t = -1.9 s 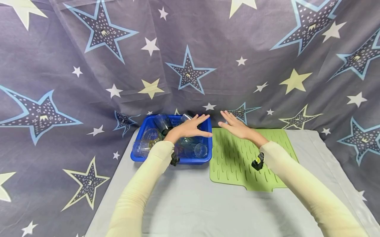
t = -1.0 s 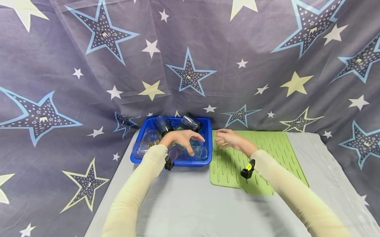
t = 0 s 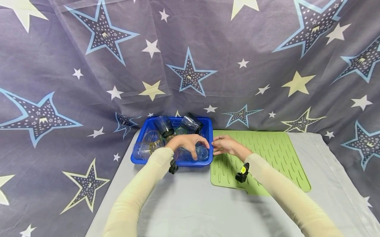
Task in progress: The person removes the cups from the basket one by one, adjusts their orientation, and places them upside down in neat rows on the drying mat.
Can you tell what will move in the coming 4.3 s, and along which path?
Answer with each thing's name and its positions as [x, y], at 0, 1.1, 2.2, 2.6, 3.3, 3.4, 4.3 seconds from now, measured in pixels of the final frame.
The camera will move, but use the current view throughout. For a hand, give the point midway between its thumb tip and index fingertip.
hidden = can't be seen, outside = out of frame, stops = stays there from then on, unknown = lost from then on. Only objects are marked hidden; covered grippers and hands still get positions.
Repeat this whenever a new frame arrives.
clear light-blue glass tumbler: [201, 153] [201, 152] [201, 152] [201, 152] [200, 139] [200, 136] [206, 121]
left hand: [198, 154] [198, 154] [195, 153] [195, 152] [195, 138] [196, 135] [201, 118]

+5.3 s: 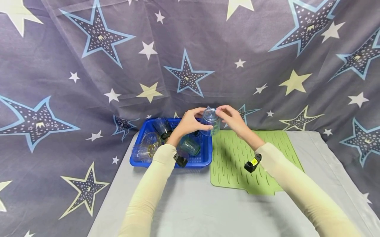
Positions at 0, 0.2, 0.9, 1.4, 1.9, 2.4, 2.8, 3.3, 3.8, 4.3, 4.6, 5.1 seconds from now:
clear light-blue glass tumbler: [211, 122] [213, 122] [217, 122] [217, 122] [217, 123] [222, 119] [232, 115] [249, 113] [264, 115] [272, 117] [275, 119] [279, 123]
left hand: [206, 119] [208, 119] [212, 119] [212, 119] [211, 121] [202, 118] [195, 119] [192, 122] stops
right hand: [211, 111] [208, 112] [209, 116] [209, 116] [209, 116] [214, 113] [224, 110] [240, 107] [255, 108] [264, 109] [267, 111] [271, 115]

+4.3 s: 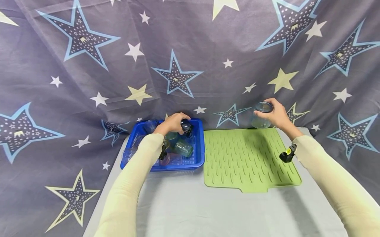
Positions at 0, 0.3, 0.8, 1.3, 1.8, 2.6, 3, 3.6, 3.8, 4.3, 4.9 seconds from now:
clear light-blue glass tumbler: [262, 115] [265, 117] [268, 121] [269, 125] [269, 130] [269, 132] [269, 135] stops
right hand: [254, 107] [257, 110] [261, 114] [262, 117] [264, 122] [263, 124] [264, 127] stops

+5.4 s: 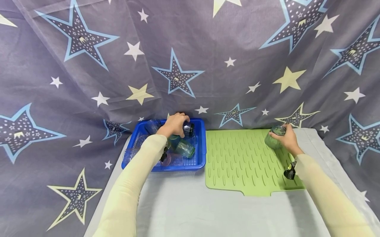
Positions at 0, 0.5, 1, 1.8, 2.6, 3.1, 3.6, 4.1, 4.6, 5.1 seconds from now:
dark smoky glass mug: [186, 128] [186, 128] [186, 126] [188, 124] [193, 123] [196, 123] [200, 123] [203, 123] [206, 122] [209, 122]
left hand: [182, 128] [181, 128] [182, 127] [182, 125] [187, 124] [189, 123] [193, 121] [197, 121] [199, 120] [201, 119]
right hand: [271, 129] [271, 129] [271, 129] [270, 129] [270, 129] [269, 129] [268, 127] [266, 119] [246, 108] [226, 107]

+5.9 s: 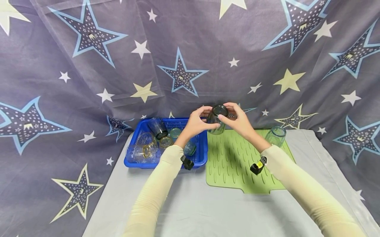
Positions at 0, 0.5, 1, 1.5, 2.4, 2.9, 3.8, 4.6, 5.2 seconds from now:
dark smoky glass mug: [217, 119] [220, 119] [221, 120] [222, 120] [223, 120] [228, 118] [237, 115] [242, 115] [247, 116]
left hand: [211, 117] [213, 117] [214, 117] [215, 117] [207, 119] [198, 131] [188, 142] [187, 143] [184, 144]
right hand: [217, 111] [215, 112] [216, 112] [216, 112] [216, 112] [222, 110] [230, 107] [236, 107] [240, 108]

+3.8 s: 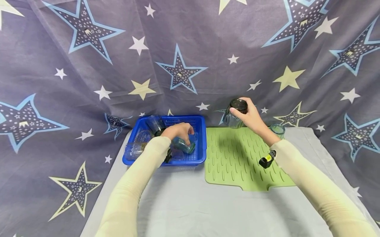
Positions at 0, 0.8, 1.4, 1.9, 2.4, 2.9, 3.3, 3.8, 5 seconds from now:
dark smoky glass mug: [236, 113] [241, 112] [246, 114] [249, 116] [252, 118] [253, 121] [253, 123] [253, 126] [252, 131]
left hand: [187, 139] [186, 141] [183, 142] stops
right hand: [229, 105] [235, 105] [240, 106] [242, 108] [245, 111] [244, 112] [243, 115] [242, 117] [243, 124]

